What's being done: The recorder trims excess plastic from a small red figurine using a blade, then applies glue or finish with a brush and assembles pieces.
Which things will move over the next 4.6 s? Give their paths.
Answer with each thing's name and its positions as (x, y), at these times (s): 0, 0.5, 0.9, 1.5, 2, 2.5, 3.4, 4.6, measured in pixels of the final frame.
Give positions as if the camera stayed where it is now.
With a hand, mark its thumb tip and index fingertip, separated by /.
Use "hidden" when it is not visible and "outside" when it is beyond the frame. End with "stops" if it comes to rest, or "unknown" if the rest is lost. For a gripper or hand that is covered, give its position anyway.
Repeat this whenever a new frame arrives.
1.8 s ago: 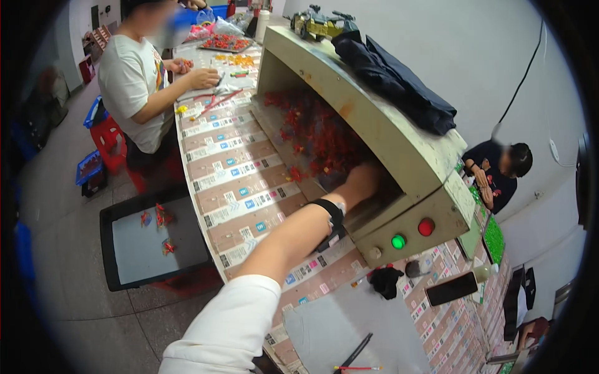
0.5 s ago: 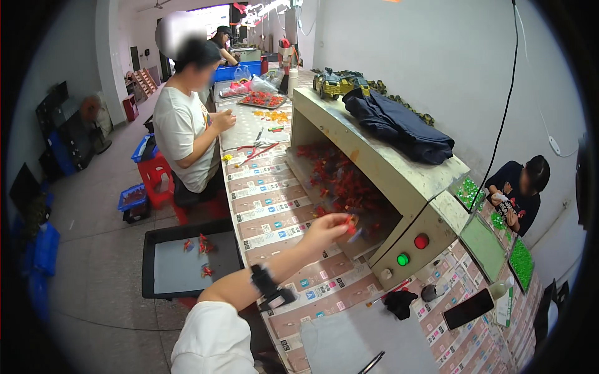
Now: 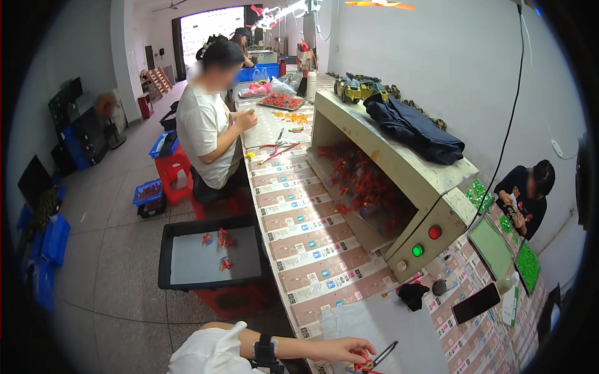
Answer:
small red figurine with translucent base: (365, 366) outside outside outside outside stops
left hand: (364, 359)/(372, 355) outside/(379, 366) outside/(381, 371) outside outside outside outside outside

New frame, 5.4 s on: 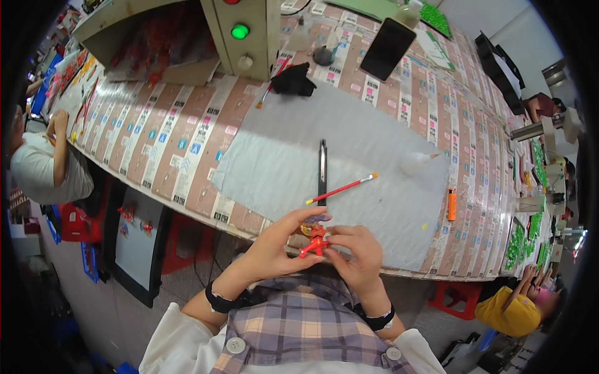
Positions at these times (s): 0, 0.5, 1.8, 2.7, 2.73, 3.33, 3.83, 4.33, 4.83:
small red figurine with translucent base: (314, 237) (269, 211) (300, 235) (309, 247) (309, 248) (316, 236) (315, 235) (314, 237) (315, 242)
black utility knife: (322, 172) (322, 172) (355, 215) (352, 214) (351, 215) (362, 227) (377, 220) (356, 240) (358, 239)
red paintbrush with yellow end: (342, 189) (336, 189) (375, 152) stops
left hand: (321, 260)/(323, 207) (267, 226)/(270, 187) (286, 210)/(315, 230) (310, 219)/(322, 229) (311, 219)/(323, 228) (315, 221)/(325, 208) (322, 260)/(328, 209) (325, 266)/(323, 199) (325, 263)/(319, 226)
right hand: (324, 248)/(331, 236) (333, 192)/(342, 184) (354, 232)/(348, 216) (353, 229)/(346, 230) (352, 230)/(345, 230) (335, 244)/(337, 241) (363, 231)/(353, 217) (331, 244)/(334, 244) (341, 244)/(337, 233)

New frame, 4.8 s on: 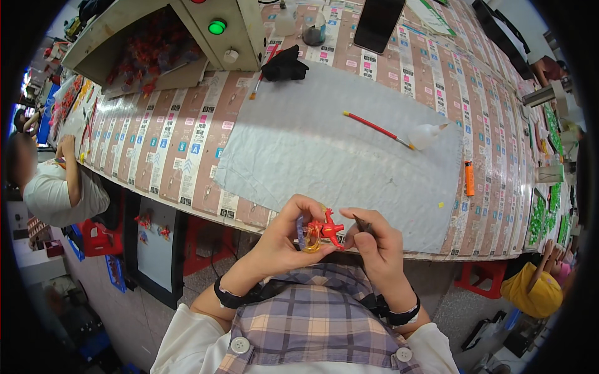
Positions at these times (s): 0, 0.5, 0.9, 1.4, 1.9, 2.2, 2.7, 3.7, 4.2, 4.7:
small red figurine with translucent base: (320, 232) (321, 221) (315, 222) (311, 214) (313, 212) (312, 214) (313, 218) stops
black utility knife: (363, 226) (362, 232) (357, 225) (343, 229) (344, 225) (342, 227) stops
left hand: (332, 254)/(323, 215) (336, 255)/(325, 189) (330, 255)/(319, 202) (330, 245)/(317, 195) (333, 242)/(321, 193) (329, 239)/(320, 196) (329, 242)/(323, 202) stops
right hand: (348, 233)/(343, 220) (337, 232)/(343, 227) (354, 231)/(344, 219) (337, 231)/(343, 230) (338, 229)/(345, 229) (337, 233)/(347, 234) (337, 237)/(344, 241) (335, 233)/(345, 238) (336, 236)/(340, 245) (335, 235)/(342, 238)

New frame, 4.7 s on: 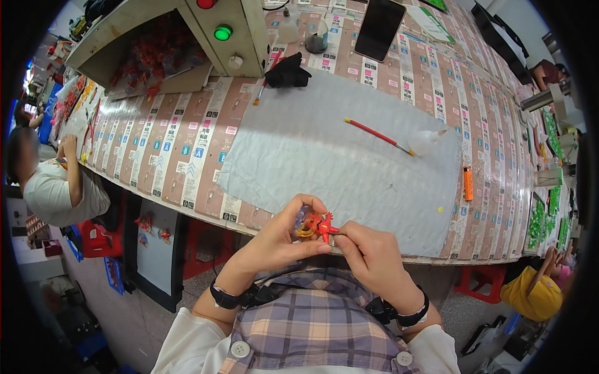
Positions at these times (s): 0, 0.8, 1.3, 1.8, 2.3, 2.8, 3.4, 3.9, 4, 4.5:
right hand: (336, 238)/(343, 242) (342, 239)/(344, 249) (335, 240)/(345, 244) (342, 243)/(348, 250) (338, 243)/(346, 248) (339, 248)/(341, 254) (338, 245)/(347, 249) (344, 247)/(349, 256) (344, 245)/(352, 250) (342, 247)/(353, 249)

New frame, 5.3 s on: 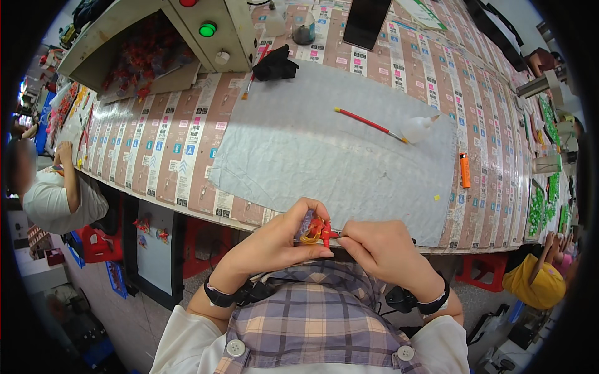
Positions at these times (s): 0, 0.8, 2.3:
left hand: (331, 254)/(323, 219) (321, 244)/(328, 220) (312, 247)/(326, 221)

